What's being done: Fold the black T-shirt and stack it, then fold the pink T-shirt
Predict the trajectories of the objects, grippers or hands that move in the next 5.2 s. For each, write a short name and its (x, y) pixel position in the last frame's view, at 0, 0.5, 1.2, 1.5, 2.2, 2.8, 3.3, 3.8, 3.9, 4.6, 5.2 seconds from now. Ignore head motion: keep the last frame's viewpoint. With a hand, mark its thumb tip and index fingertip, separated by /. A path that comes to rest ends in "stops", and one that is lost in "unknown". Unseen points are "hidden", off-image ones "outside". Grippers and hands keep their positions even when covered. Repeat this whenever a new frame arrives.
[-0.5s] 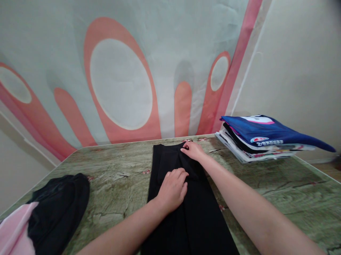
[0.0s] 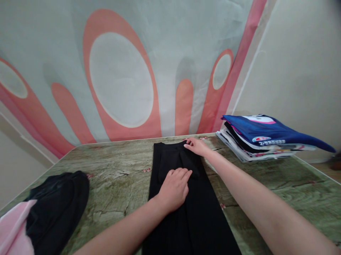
black T-shirt: (183, 199) (184, 200) (184, 202) (182, 199) (181, 194) (182, 197) (182, 201) (185, 213) stops
left hand: (187, 185)/(194, 174) (186, 184)/(192, 174) (189, 184)/(195, 176) (175, 163)/(181, 160) (172, 149)/(173, 150) (173, 148)/(172, 150) (176, 154)/(176, 155) (190, 180)/(184, 184) (190, 179)/(184, 183) (169, 168)/(170, 169) (178, 179)/(172, 178)
right hand: (186, 146)/(187, 146) (190, 153)/(194, 157) (191, 152)/(192, 152) (192, 150)/(192, 146) (181, 148)/(182, 147) (180, 146)/(178, 144) (183, 146)/(184, 146) (181, 156)/(184, 152) (182, 155)/(185, 151) (181, 148)/(182, 150) (172, 153)/(180, 155)

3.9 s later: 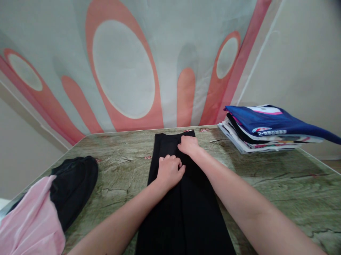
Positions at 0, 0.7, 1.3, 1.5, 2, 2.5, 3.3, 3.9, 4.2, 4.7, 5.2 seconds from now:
black T-shirt: (180, 193) (180, 193) (180, 193) (180, 192) (180, 191) (180, 190) (180, 190) (180, 190) (180, 189) (180, 184) (180, 188)
left hand: (185, 165)/(180, 169) (166, 154)/(167, 155) (175, 165)/(169, 164) (174, 165)/(169, 164) (172, 165)/(170, 161) (169, 164)/(169, 161) (170, 164)/(169, 162) (170, 159)/(168, 157) (161, 146)/(162, 145) (163, 134)/(161, 137) (157, 134)/(155, 135)
right hand: (180, 144)/(183, 141) (179, 137)/(181, 140) (171, 142)/(179, 145) (170, 143)/(177, 144) (166, 142)/(173, 137) (167, 143)/(170, 136) (167, 142)/(169, 132) (163, 140)/(163, 135) (168, 140)/(166, 134) (170, 138)/(169, 133) (171, 139)/(171, 133)

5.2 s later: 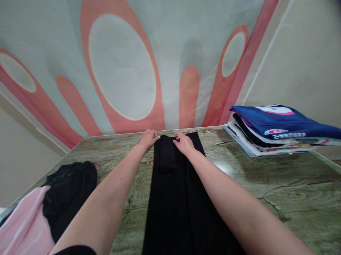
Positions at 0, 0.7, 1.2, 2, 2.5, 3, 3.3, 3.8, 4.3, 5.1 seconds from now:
black T-shirt: (185, 195) (188, 220) (186, 220) (189, 213) (187, 206) (187, 205) (187, 206) (186, 201) (183, 186) (183, 185)
left hand: (159, 137)/(158, 137) (173, 174)/(178, 172) (173, 172)/(176, 169) (177, 164)/(179, 164) (175, 163)/(179, 161) (167, 170)/(173, 165) (173, 169)/(175, 167) (176, 171)/(174, 161) (167, 140)/(168, 142) (176, 141)/(176, 140)
right hand: (175, 142)/(174, 136) outside outside (204, 207)/(195, 209) (195, 169)/(192, 166) (193, 167)/(189, 164) (191, 167)/(188, 165) (189, 175)/(184, 164) (185, 141)/(182, 140) (181, 140)/(179, 139)

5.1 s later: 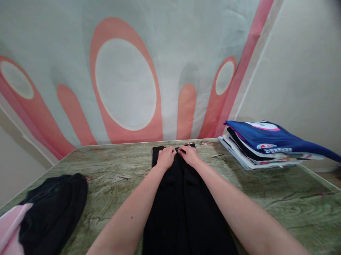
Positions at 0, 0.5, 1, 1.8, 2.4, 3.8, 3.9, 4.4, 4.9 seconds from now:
black T-shirt: (182, 200) (183, 201) (185, 212) (183, 206) (182, 202) (184, 209) (185, 209) (186, 219) (188, 225)
left hand: (175, 152)/(175, 152) (174, 172)/(174, 161) (174, 172)/(170, 160) (167, 168)/(160, 156) (161, 165)/(160, 154) (166, 168)/(167, 166) (167, 170)/(168, 169) (169, 182)/(171, 172) (170, 186)/(179, 179)
right hand: (180, 152)/(178, 151) (184, 169)/(180, 160) (188, 168)/(184, 160) (191, 167)/(186, 160) (191, 168)/(185, 161) (192, 165)/(186, 160) (192, 164)/(187, 162) (176, 181)/(174, 180) (189, 171)/(177, 168)

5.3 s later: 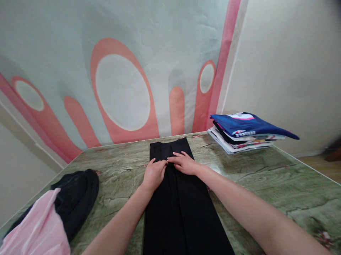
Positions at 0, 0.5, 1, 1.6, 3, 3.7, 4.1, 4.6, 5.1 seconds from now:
black T-shirt: (180, 198) (180, 197) (180, 199) (180, 197) (180, 197) (179, 196) (179, 196) (178, 191) (176, 181)
left hand: (165, 167)/(169, 165) (163, 166)/(166, 164) (168, 168)/(165, 167) (163, 167)/(167, 166) (167, 171)/(173, 168) (179, 173)/(181, 168) (181, 177)/(187, 168) (185, 178)/(186, 164) (184, 179)/(185, 166)
right hand: (177, 166)/(167, 161) (176, 166)/(166, 162) (176, 166)/(167, 162) (176, 166)/(168, 162) (186, 147)/(182, 147) (187, 152)/(182, 154) (188, 152)/(183, 154) (188, 152)/(183, 152) (179, 158)/(174, 155)

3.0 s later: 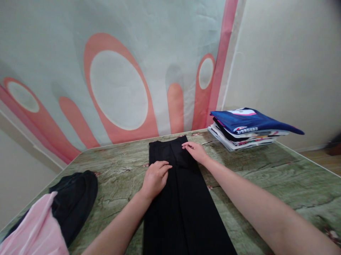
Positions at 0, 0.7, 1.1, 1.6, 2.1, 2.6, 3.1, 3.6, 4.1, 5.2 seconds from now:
black T-shirt: (180, 197) (180, 197) (179, 197) (178, 191) (176, 181) (173, 172) (173, 170) (172, 169) (171, 167) (175, 177)
left hand: (167, 171)/(173, 168) (179, 173)/(181, 167) (181, 177)/(187, 167) (185, 178)/(186, 164) (185, 179)/(185, 165) (183, 180)/(185, 166) (182, 180)/(184, 167) (181, 181)/(184, 167) (180, 182)/(183, 167) (183, 182)/(184, 167)
right hand: (186, 146)/(182, 146) (187, 151)/(182, 153) (188, 150)/(183, 152) (188, 150)/(183, 150) (179, 157)/(174, 154) (177, 159)/(172, 153) (177, 157)/(174, 151) (177, 157)/(175, 149) (171, 149)/(170, 142) (166, 150)/(165, 144)

